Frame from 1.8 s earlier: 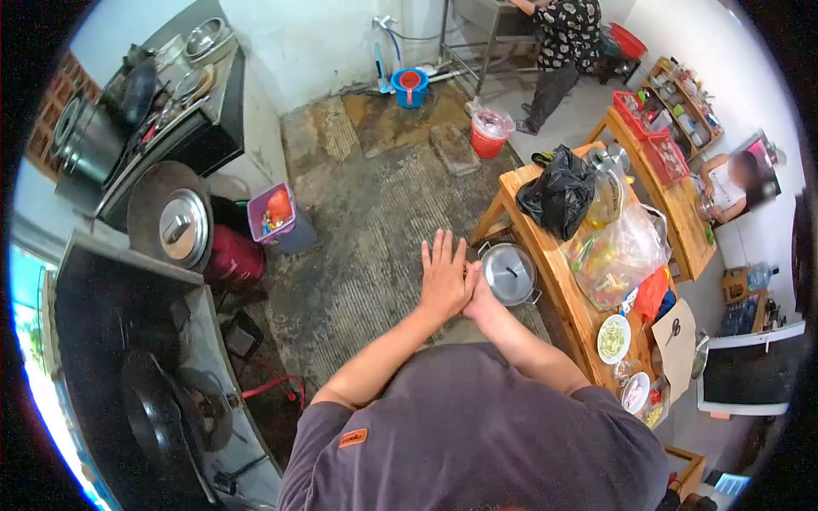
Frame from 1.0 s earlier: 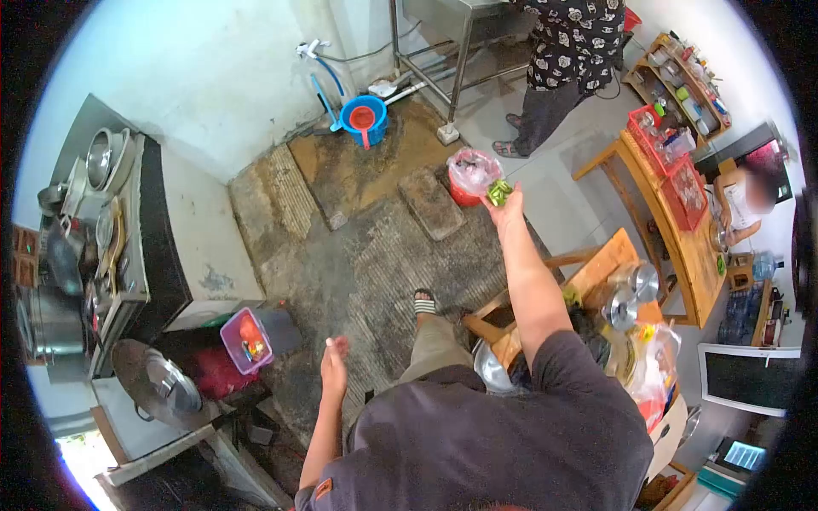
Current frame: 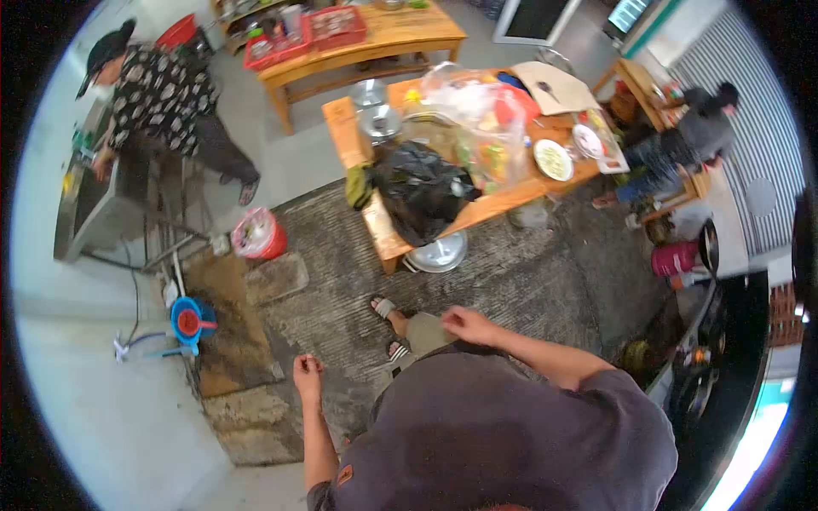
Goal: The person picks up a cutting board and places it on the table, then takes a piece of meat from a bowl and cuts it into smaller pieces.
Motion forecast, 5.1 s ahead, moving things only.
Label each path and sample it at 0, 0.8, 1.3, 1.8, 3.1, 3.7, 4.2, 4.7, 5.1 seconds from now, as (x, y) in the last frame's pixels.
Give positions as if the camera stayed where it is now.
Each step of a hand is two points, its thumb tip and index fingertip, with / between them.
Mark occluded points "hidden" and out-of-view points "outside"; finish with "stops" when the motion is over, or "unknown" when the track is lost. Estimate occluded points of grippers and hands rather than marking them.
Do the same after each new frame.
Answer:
left hand: (309, 355)/(311, 357) (535, 334)/(523, 335) (589, 293)/(580, 295) (613, 228)/(606, 229) (538, 176)/(527, 184) (520, 154)/(508, 158) (507, 157)/(500, 157) (508, 162)/(491, 164) (539, 174)/(526, 175)
right hand: (443, 327)/(445, 322) (607, 399)/(604, 402) (635, 359)/(632, 362) (658, 310)/(656, 313) (629, 175)/(627, 179) (547, 151)/(536, 143) (522, 161)/(510, 151) (548, 162)/(535, 156) (575, 166)/(569, 170)

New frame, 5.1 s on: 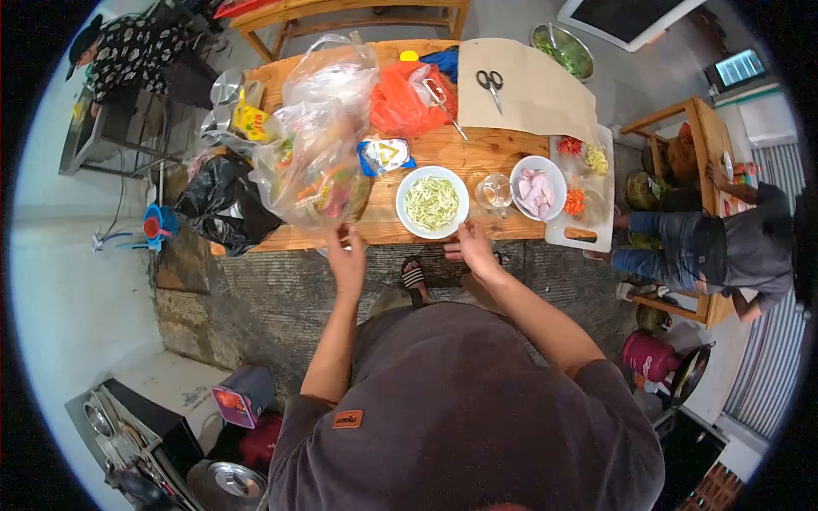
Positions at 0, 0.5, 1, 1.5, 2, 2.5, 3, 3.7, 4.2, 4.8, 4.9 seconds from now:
white bowl of sliced green vegetables: (432, 202) (416, 191) (403, 175) stops
clear glass mug: (495, 192) (495, 192) (495, 192) (495, 192) (484, 177) (459, 141) stops
white bowl of raw chicken: (538, 188) (538, 188) (538, 188) (538, 188) (538, 188) (538, 188) (538, 188) (535, 187) (513, 178) (501, 172) (501, 172)
left hand: (348, 228)/(334, 221) (390, 217)/(389, 210) (379, 204)/(376, 200) (391, 232)/(388, 228) (416, 255)/(416, 252) (420, 273)/(419, 270) (466, 246)/(464, 245) (515, 190)/(513, 187) (492, 178)/(490, 181) (476, 199)/(474, 198) (487, 217)/(487, 217)
right hand: (460, 224)/(458, 223) (445, 206)/(440, 201) (429, 191)/(425, 187) (498, 225)/(500, 223) (486, 201)/(486, 202) (461, 161)/(465, 163) (531, 209)/(531, 200) (553, 211)/(550, 207) (527, 203)/(526, 199) (573, 217)/(574, 210) (604, 222)/(608, 216)

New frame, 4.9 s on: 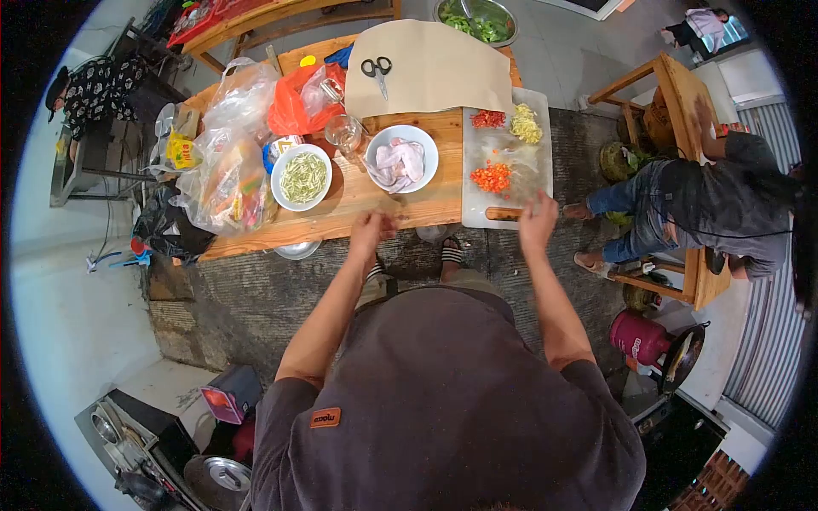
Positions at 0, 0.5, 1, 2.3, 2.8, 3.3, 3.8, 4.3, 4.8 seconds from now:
white cutting board with chopped vegetables: (507, 161) (504, 161) (490, 164) (484, 173) stops
left hand: (379, 208)/(384, 208) (418, 212)/(420, 211) (430, 217)/(431, 219) (400, 188)/(386, 180) (389, 184)/(380, 173) (382, 180)/(378, 165) (356, 154)/(346, 155) (355, 146)/(355, 150) (345, 140)/(345, 147)
right hand: (528, 198)/(535, 191) (539, 217)/(550, 201) (515, 229)/(533, 211) (492, 239)/(513, 221) (484, 246)/(502, 231) (481, 246)/(495, 237) stops

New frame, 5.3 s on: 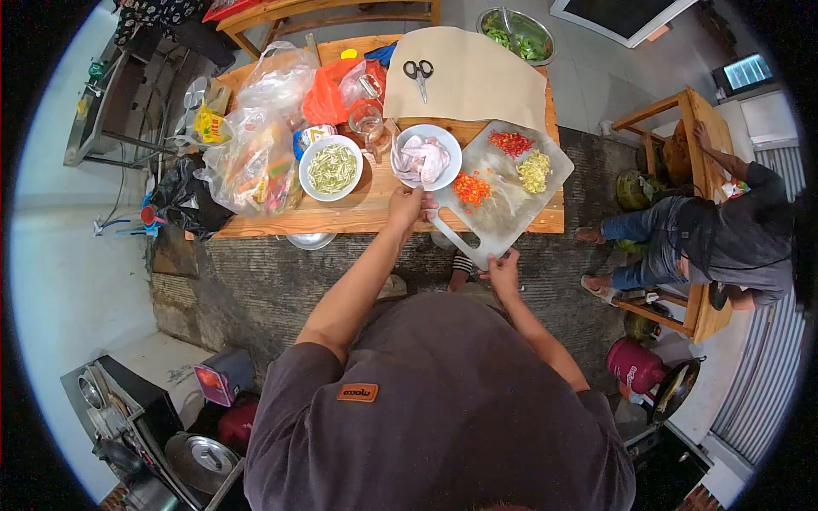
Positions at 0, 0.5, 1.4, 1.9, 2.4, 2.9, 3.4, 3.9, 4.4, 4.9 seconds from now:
left hand: (419, 188)/(420, 193) (405, 172)/(405, 178) (401, 169)/(396, 174) (411, 206)/(404, 209) (426, 234)/(418, 235) (413, 250)/(411, 251) (417, 242)/(417, 241) (440, 243)/(433, 246) (443, 237)/(441, 242) (444, 236)/(442, 243)
right hand: (489, 254)/(502, 248) (485, 255)/(498, 249) (478, 256)/(489, 254) (473, 259)/(483, 256) (489, 273)/(492, 277) (484, 255)/(483, 253) (500, 239)/(499, 241) (551, 46)/(553, 47) (511, 19)/(520, 15) (503, 19)/(510, 13)

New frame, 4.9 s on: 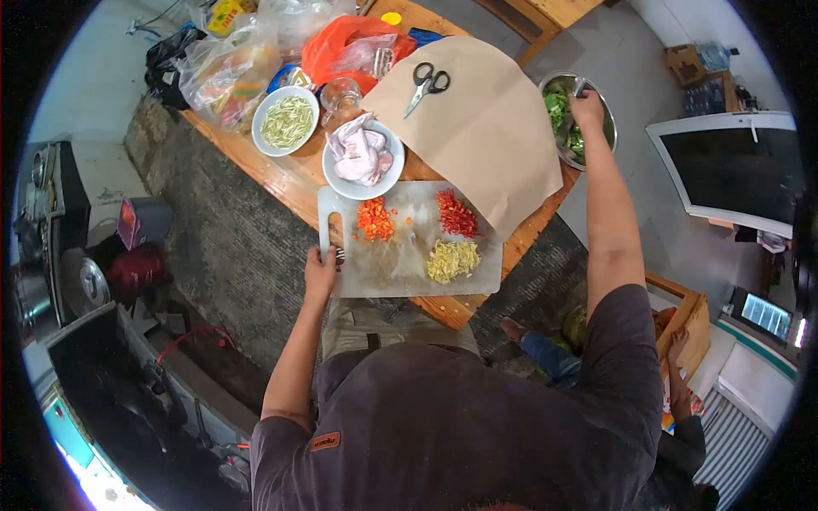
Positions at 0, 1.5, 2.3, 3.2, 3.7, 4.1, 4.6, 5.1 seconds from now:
white cutting board with chopped vegetables: (410, 239) (385, 252) (399, 251) stops
steel kitchen knife: (578, 89) (378, 293) (380, 275) (406, 269) (391, 263) (408, 260) (418, 261) (405, 263)
left hand: (332, 247)/(329, 251) (321, 254)/(320, 242) (356, 235)/(352, 228) (353, 232)/(353, 221) (345, 233)/(345, 224) (353, 229)/(353, 224) stops
right hand: (570, 92)/(584, 93) (396, 329)/(395, 314) (400, 299)/(402, 281) (427, 288)/(427, 276) (413, 281)/(414, 268) (430, 278)/(429, 265) (443, 274)/(443, 264) (432, 277)/(432, 265)

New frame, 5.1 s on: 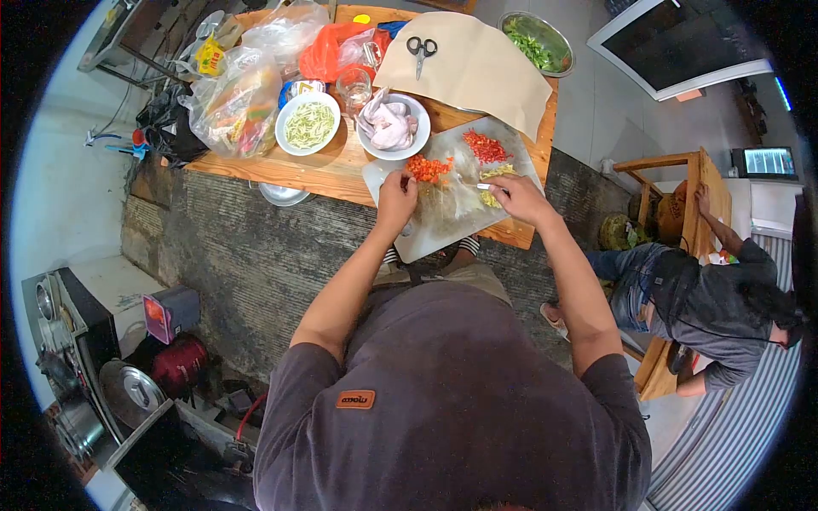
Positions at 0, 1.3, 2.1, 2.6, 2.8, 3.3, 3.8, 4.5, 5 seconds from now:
steel kitchen knife: (468, 185) (459, 192) (467, 191) (483, 198) (482, 197) (486, 198) (485, 195) (475, 194) (471, 194)
left hand: (413, 179)/(410, 178) (432, 184)/(430, 186) (419, 164)/(414, 161) (399, 146)/(390, 130) (397, 145)/(389, 130) (394, 140)/(385, 128) (393, 131)/(378, 120) (383, 128)/(378, 116) (388, 133)/(387, 115)
right hand: (494, 189)/(488, 182) (466, 215)/(469, 207) (472, 216)/(475, 208) (486, 227)/(488, 220) (487, 229)/(489, 222) (492, 229)/(494, 221) (491, 228)/(494, 220) (483, 224)/(484, 215) (480, 224)/(481, 215)

